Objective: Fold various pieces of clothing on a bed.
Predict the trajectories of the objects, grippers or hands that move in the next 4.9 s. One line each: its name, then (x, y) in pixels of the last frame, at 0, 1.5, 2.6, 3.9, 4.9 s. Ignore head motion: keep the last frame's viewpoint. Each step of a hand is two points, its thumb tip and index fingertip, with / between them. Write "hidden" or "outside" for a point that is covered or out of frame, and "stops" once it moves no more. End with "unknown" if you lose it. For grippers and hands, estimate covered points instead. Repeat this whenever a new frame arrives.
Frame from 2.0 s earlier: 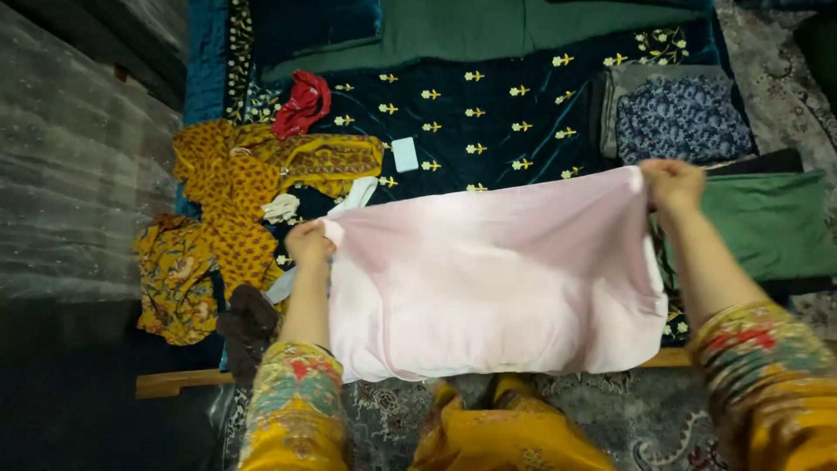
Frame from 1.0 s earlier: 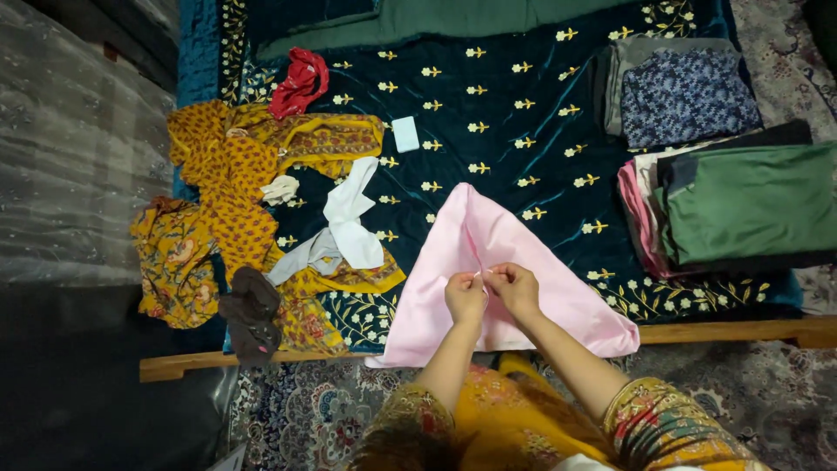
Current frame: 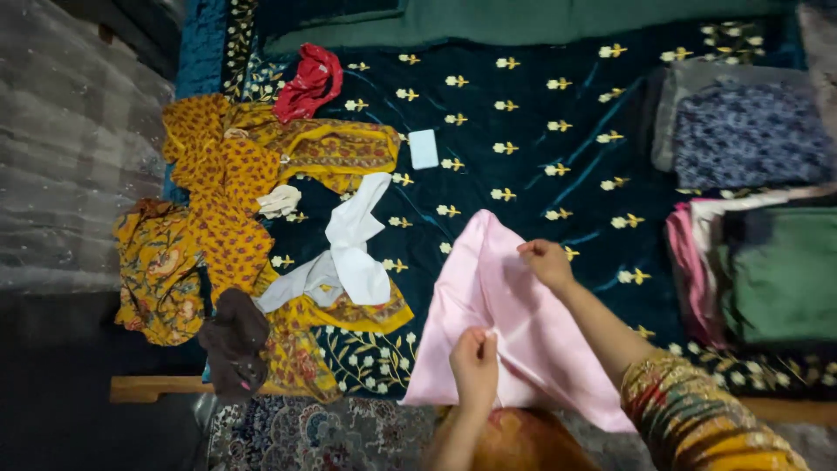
light pink cloth: (510, 327) (529, 231) (529, 320) (633, 185) (525, 384)
left hand: (493, 335)/(492, 337) (251, 100)/(251, 115) (400, 393)/(402, 392) (320, 184)/(315, 185) outside
right hand: (524, 252)/(519, 250) outside (692, 411)/(698, 418) outside outside

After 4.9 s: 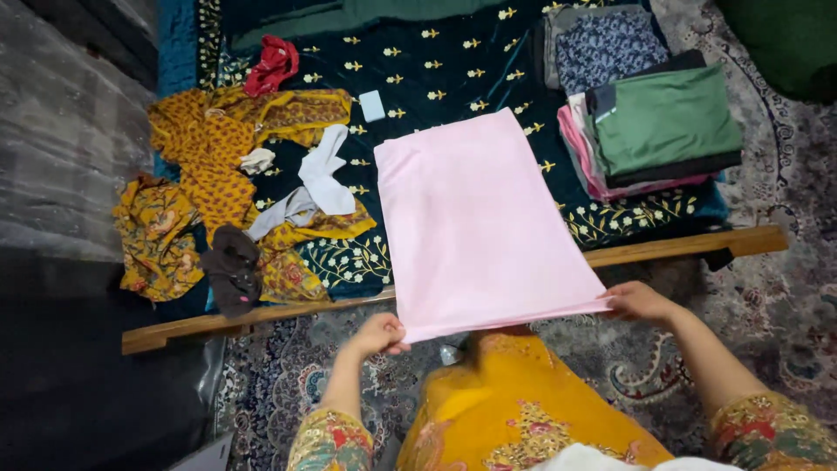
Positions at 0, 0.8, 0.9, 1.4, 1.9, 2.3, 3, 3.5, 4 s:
light pink cloth: (477, 225) (455, 189) (449, 179) (447, 177) (444, 170) (412, 158) (454, 59) (469, 157) (476, 225)
left hand: (405, 331)/(404, 330) (372, 185)/(371, 187) (371, 176)/(371, 177) (389, 198)/(367, 193) (407, 190)/(387, 182) (427, 170)/(416, 171) (374, 33)/(372, 34) (414, 190)/(417, 192) (434, 281)/(436, 287)
right hand: (607, 302)/(596, 300) (534, 143)/(527, 142) (527, 137)/(521, 133) (517, 173)/(529, 164) (504, 174)/(511, 174) (438, 198)/(424, 189) (522, 28)/(513, 21) (556, 178)/(549, 170) (545, 269)/(548, 265)

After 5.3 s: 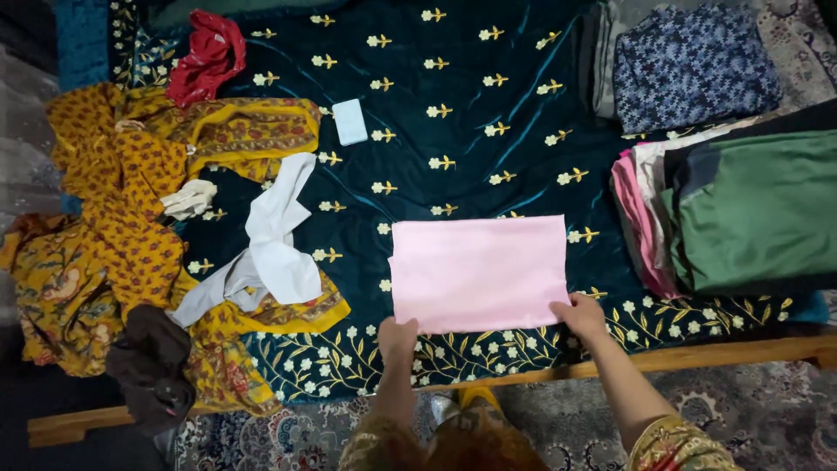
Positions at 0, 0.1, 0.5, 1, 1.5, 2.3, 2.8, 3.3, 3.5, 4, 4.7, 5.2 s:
light pink cloth: (479, 273) (481, 276) (477, 284) (427, 285) (419, 296) (418, 285) (421, 395) outside (708, 460) outside (770, 201) (827, 196)
left hand: (413, 320)/(404, 322) (416, 329)/(405, 333) (421, 336)/(388, 309) (450, 334)/(455, 317) (414, 341)/(433, 359) (400, 330)/(409, 321) (383, 418)/(425, 390) (435, 466)/(545, 445) (601, 430)/(603, 394) (823, 248)/(787, 207) (694, 235)/(667, 231) (803, 231)/(756, 210)
right hand: (552, 306)/(561, 305) (555, 302)/(557, 303) (556, 301)/(561, 300) (408, 329)/(410, 301) (441, 349)/(432, 330) (430, 302)/(427, 289) outside/(454, 448) outside outside/(798, 445) outside (836, 213)/outside outside

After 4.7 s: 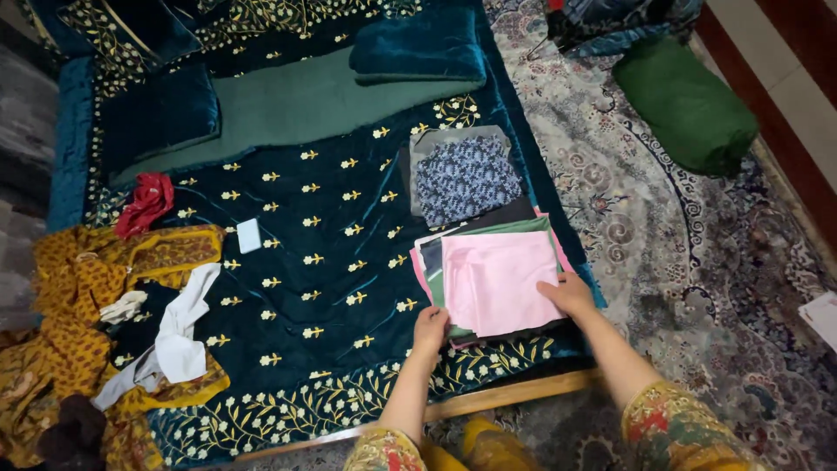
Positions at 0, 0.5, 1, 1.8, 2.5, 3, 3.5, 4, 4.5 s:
light pink cloth: (500, 280) (496, 277) (513, 269) (513, 276) (514, 279) (509, 269) (474, 269) (470, 272) (437, 265)
folded green and black clothes: (500, 226) (500, 226) (500, 226) (500, 226) (500, 226) (528, 334) (505, 247) (507, 250) (467, 264)
left hand: (445, 310)/(441, 307) (470, 305)/(448, 292) (462, 300)/(446, 289) (503, 304)/(485, 287) (504, 308)/(488, 292) (521, 299)/(487, 283) (554, 279)/(508, 272) (543, 277)/(490, 261) (471, 279)/(470, 283)
right hand: (538, 286)/(556, 279) (514, 268)/(515, 254) (556, 275)/(564, 264) (550, 297)/(576, 285) (549, 307)/(577, 297) (550, 302)/(550, 292) (509, 311)/(536, 276) (512, 318)/(530, 283) (488, 338)/(479, 299)

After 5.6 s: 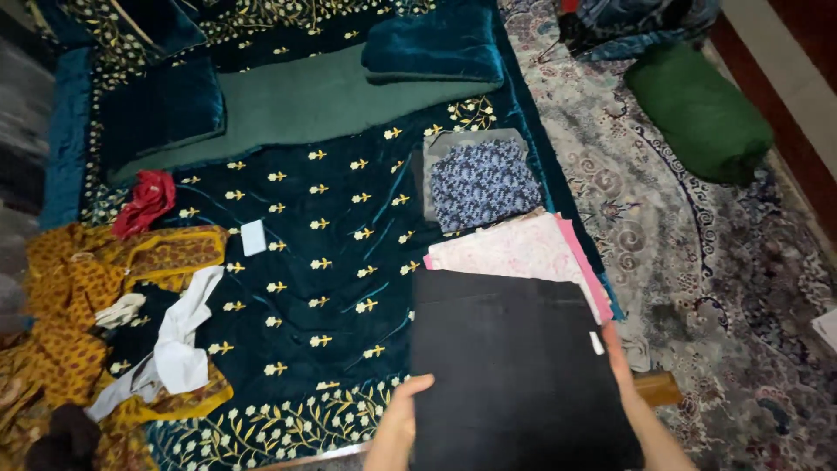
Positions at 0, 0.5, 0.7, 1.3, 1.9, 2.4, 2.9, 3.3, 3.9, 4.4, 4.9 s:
light pink cloth: hidden hidden (441, 306) (452, 287) (473, 315) (459, 333) (459, 333) (459, 333) (459, 333) (459, 333) hidden
folded green and black clothes: (517, 373) (548, 317) (523, 309) (542, 290) (535, 285) (529, 279) stops
left hand: (429, 380)/(447, 374) (465, 329)/(485, 324) (469, 327)/(460, 322) (492, 310)/(482, 292) (476, 276)/(473, 263) (456, 284)/(467, 279) (459, 319)/(463, 311) (426, 338)/(429, 330) (283, 414)/(291, 393) outside/(144, 448) (68, 461)/(90, 436)
right hand: (609, 324)/(562, 330) (611, 274)/(588, 288) (575, 277)/(570, 278) (586, 269)/(590, 253) (569, 270)/(573, 239) (482, 331)/(492, 277) (483, 334)/(488, 292) (469, 340)/(476, 300) (340, 381)/(364, 340) (199, 399)/(212, 372) (100, 367)/(114, 358)

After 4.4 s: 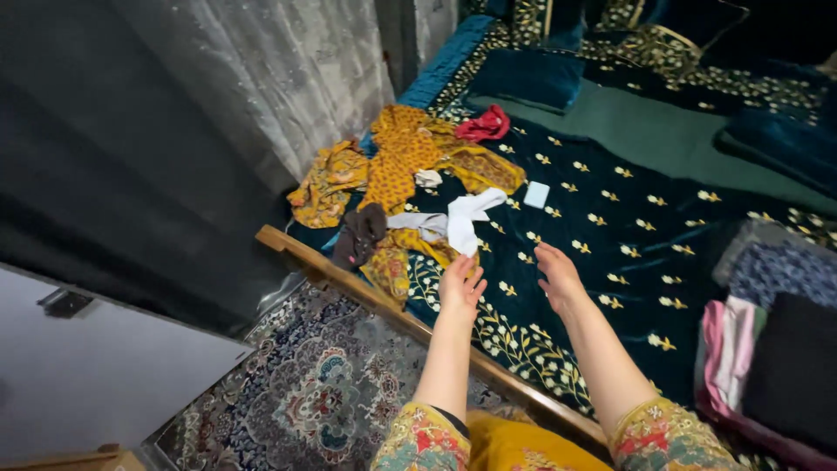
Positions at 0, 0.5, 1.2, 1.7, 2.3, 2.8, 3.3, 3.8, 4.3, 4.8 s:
mustard garment with red motifs: (396, 157) (396, 157) (396, 157) (396, 157) (415, 78) (552, 102) (604, 142) (535, 176) (506, 202) (525, 183)
left hand: (457, 259)/(462, 254) (405, 228)/(411, 226) (371, 199)/(380, 198) (363, 199)/(372, 202) (394, 188)/(404, 188) (425, 142)/(450, 138) (494, 102)/(502, 101) (524, 124)/(531, 121) (473, 65)/(504, 66) (499, 78)/(517, 65)
right hand: (536, 251)/(538, 244) (479, 190)/(476, 192) (431, 188)/(432, 191) (415, 188)/(415, 190) (437, 44)/(439, 39) (586, 7)/outside (771, 96)/(786, 59) (571, 156)/(581, 144) (589, 142)/(636, 124) (572, 161)/(565, 162)

